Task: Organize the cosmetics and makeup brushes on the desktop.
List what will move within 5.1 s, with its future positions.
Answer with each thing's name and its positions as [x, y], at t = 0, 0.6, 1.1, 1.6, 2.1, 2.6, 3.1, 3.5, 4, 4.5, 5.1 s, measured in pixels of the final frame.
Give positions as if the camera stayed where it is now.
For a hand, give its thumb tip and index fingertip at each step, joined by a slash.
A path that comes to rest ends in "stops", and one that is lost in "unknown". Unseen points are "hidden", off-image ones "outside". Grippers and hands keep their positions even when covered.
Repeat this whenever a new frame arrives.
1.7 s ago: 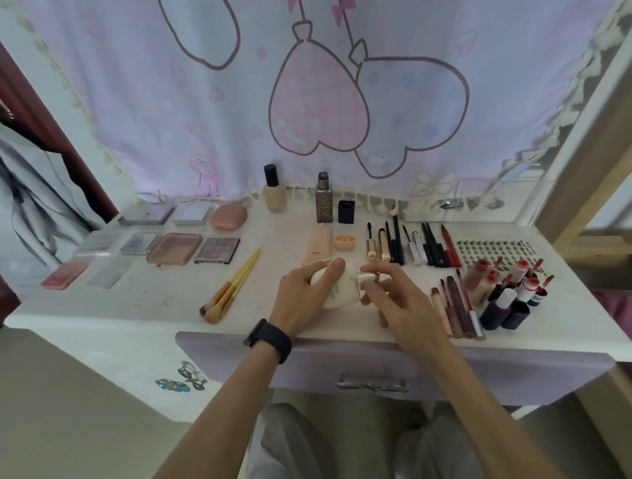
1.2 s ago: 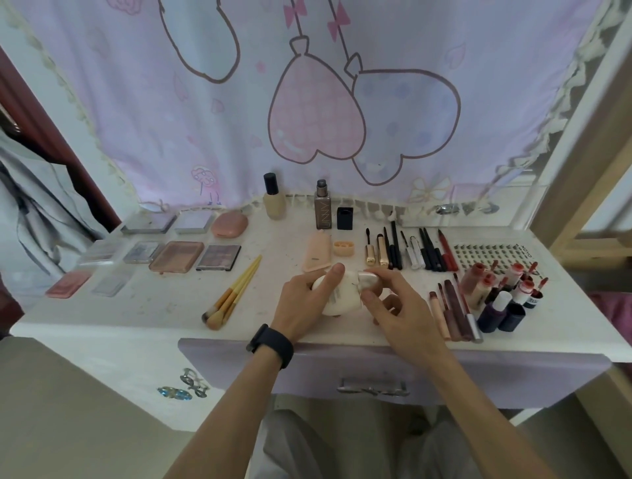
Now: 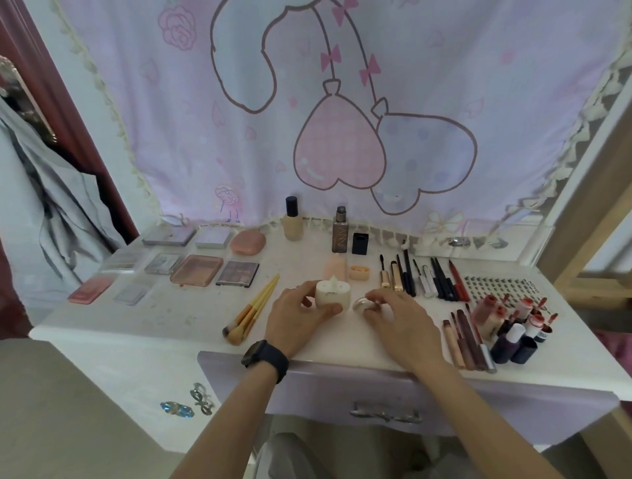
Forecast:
beige foundation bottle: [292, 227] [292, 227] [292, 227] [292, 227] [292, 227] [296, 228] [287, 226] [330, 276] [392, 325] [388, 331] [375, 327]
black cap with applicator wand: [291, 206] [291, 206] [291, 206] [291, 206] [291, 206] [294, 210] [291, 197] [365, 257] [422, 307] [417, 317] [408, 320]
left hand: [338, 303]/[326, 280] [333, 302]/[323, 280] [336, 305]/[326, 285] [327, 298]/[319, 274] [305, 220]/[278, 210] [299, 225]/[285, 228] [297, 224]/[281, 221] [339, 281]/[331, 263] [420, 337]/[391, 300] [415, 337]/[395, 322] [392, 339]/[383, 310]
right hand: [367, 303]/[366, 293] [367, 304]/[370, 291] [370, 305]/[371, 293] [374, 327]/[386, 305] [377, 327]/[392, 316] [377, 328]/[392, 314] [378, 328]/[393, 311] [402, 281]/[388, 285] [416, 279]/[434, 321] [415, 290]/[432, 332] [406, 307]/[409, 299]

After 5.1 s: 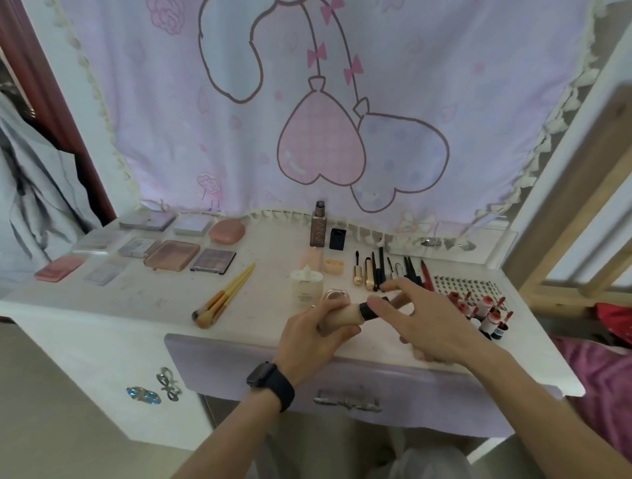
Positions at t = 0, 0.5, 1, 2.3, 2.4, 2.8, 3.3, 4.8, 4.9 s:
beige foundation bottle: [342, 317] [338, 318] [338, 316] [338, 317] [335, 316] [325, 302] [288, 303] [304, 313] [305, 312]
black cap with applicator wand: [371, 309] [370, 311] [372, 306] [393, 295] [399, 293] [413, 280] [368, 304] [339, 321] [339, 321]
left hand: [357, 328]/[351, 301] [352, 327]/[349, 305] [351, 326]/[348, 303] [345, 320]/[344, 306] [340, 319]/[340, 307] [325, 304]/[328, 293] [295, 299]/[290, 294] [306, 331]/[297, 307] [306, 331]/[297, 306]
right hand: [370, 296]/[375, 291] [370, 293]/[379, 306] [377, 312]/[368, 294] [390, 300]/[382, 292] [396, 297]/[386, 288] [409, 286]/[405, 275] [360, 316]/[363, 301] [334, 327]/[344, 322] [334, 327]/[345, 321]

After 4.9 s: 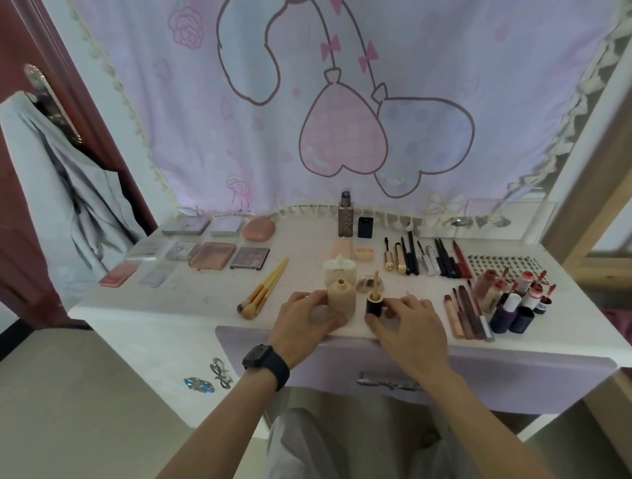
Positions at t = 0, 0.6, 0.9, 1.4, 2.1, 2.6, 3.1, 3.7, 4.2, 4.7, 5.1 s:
bunch of yellow makeup brushes: [262, 290] [270, 283] [306, 283] [313, 286] stops
dark nine-shade eyeshadow palette: [249, 258] [249, 258] [249, 258] [249, 258] [252, 257] [259, 273] [316, 223] [392, 244] [401, 238] [401, 243] [384, 247]
left hand: [344, 316]/[333, 293] [267, 296]/[269, 283] [310, 293]/[308, 294] [315, 296]/[312, 292] [264, 267]/[256, 264] [266, 278]/[251, 266] [311, 238]/[293, 211] [384, 236]/[374, 215] [418, 239]/[399, 215] [404, 239]/[405, 232] [382, 222]/[395, 234]
right hand: [370, 311]/[380, 305] [377, 327]/[394, 309] [378, 328]/[395, 311] [380, 328]/[396, 309] [382, 328]/[397, 304] [382, 328]/[397, 303] [408, 285]/[403, 272] [406, 257]/[390, 257] [415, 262]/[404, 245] [411, 254]/[402, 248] [419, 219]/[409, 247]

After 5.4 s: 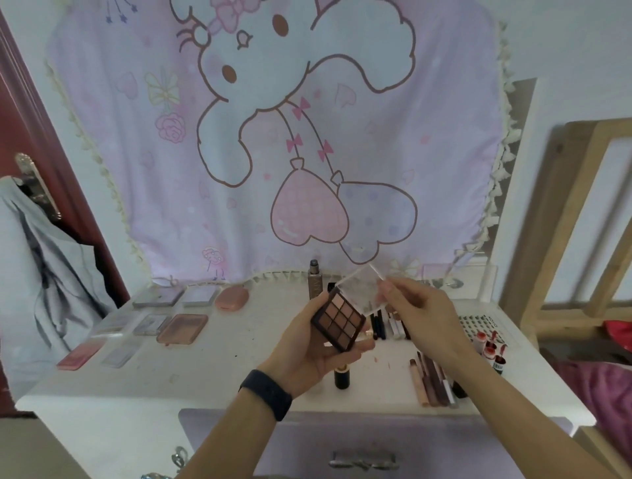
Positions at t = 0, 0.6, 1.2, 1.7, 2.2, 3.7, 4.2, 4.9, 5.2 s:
dark nine-shade eyeshadow palette: [339, 321] [326, 320] [246, 295] [271, 300] [277, 299] stops
rounded pink powder compact: [232, 297] [232, 297] [232, 297] [232, 297] [232, 297] [237, 314] [244, 294] [354, 316] [359, 321]
left hand: [335, 295]/[355, 311] [345, 340]/[325, 288] [267, 298]/[247, 290] [290, 301]/[266, 306] [285, 308]/[262, 288] [246, 317]/[233, 312] [259, 297]/[241, 276] [368, 340]/[347, 283] [375, 344]/[356, 285]
right hand: [383, 282]/[373, 281] [354, 271]/[351, 277] [346, 376]/[366, 343] [330, 389]/[366, 371] [330, 389]/[364, 359] [332, 386]/[363, 347] [333, 388]/[363, 348] [372, 327]/[359, 325] [370, 327]/[355, 328]

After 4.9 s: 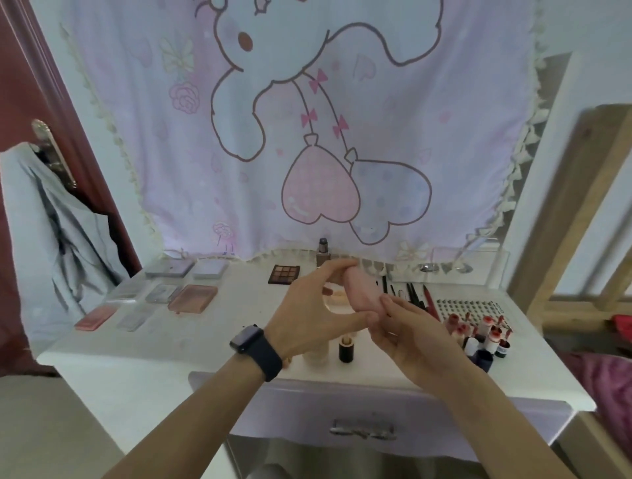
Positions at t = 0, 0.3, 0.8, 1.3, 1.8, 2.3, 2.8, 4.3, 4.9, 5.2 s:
rounded pink powder compact: [362, 291] [371, 296] [381, 297] [373, 297] [365, 284] [368, 292] [361, 296] [296, 280] [299, 284] [277, 296]
left hand: [375, 315]/[357, 259] [383, 319]/[366, 262] [374, 298]/[370, 270] [365, 294]/[360, 267] [355, 281]/[359, 272] [341, 283]/[343, 268] [360, 325]/[348, 279] [290, 298]/[263, 300] [285, 293]/[259, 292] [233, 297]/[212, 288]
right hand: [380, 303]/[367, 302] [378, 303]/[362, 304] [372, 311]/[372, 281] [372, 305]/[362, 275] [370, 283]/[349, 269] [408, 260]/[388, 280] [382, 263]/[363, 281] [361, 370]/[375, 353] [362, 371]/[376, 349] [362, 369]/[374, 346]

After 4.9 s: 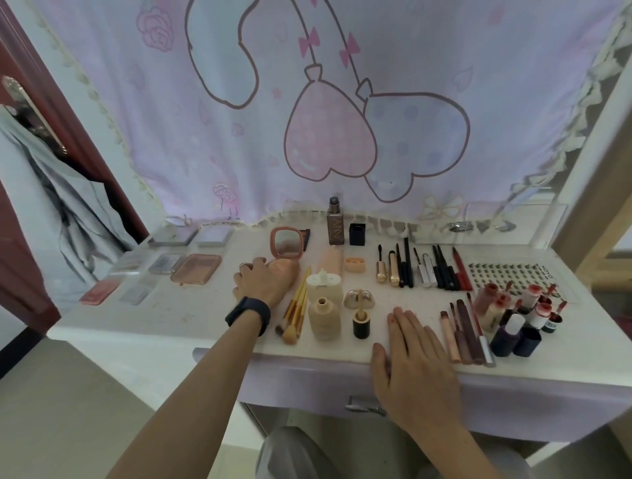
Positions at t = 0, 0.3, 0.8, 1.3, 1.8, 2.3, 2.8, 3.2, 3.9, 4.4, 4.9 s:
rounded pink powder compact: [283, 268] [248, 290] stops
translucent pink contour palette: [196, 269] [194, 265] [211, 285] [215, 280] [340, 265] [371, 265] [383, 286] [355, 283] [356, 275] [324, 268] [235, 249]
left hand: [292, 262]/[265, 260] [235, 268]/[214, 258] [227, 292]/[210, 289] [230, 276]/[200, 272] [347, 295]/[328, 226] [394, 288]/[359, 216] [402, 327]/[384, 232] [375, 273]/[362, 237] [325, 255]/[343, 253] [348, 299]/[333, 227] [266, 253]/[235, 210]
right hand: [380, 348]/[396, 322] [379, 346]/[394, 320] [379, 348]/[394, 319] [379, 347]/[391, 320] [384, 246]/[372, 256] [389, 283]/[374, 284] [385, 286]/[382, 272] [391, 271]/[380, 257] [432, 232]/[394, 256] [381, 228]/[354, 245] [388, 253]/[378, 251]

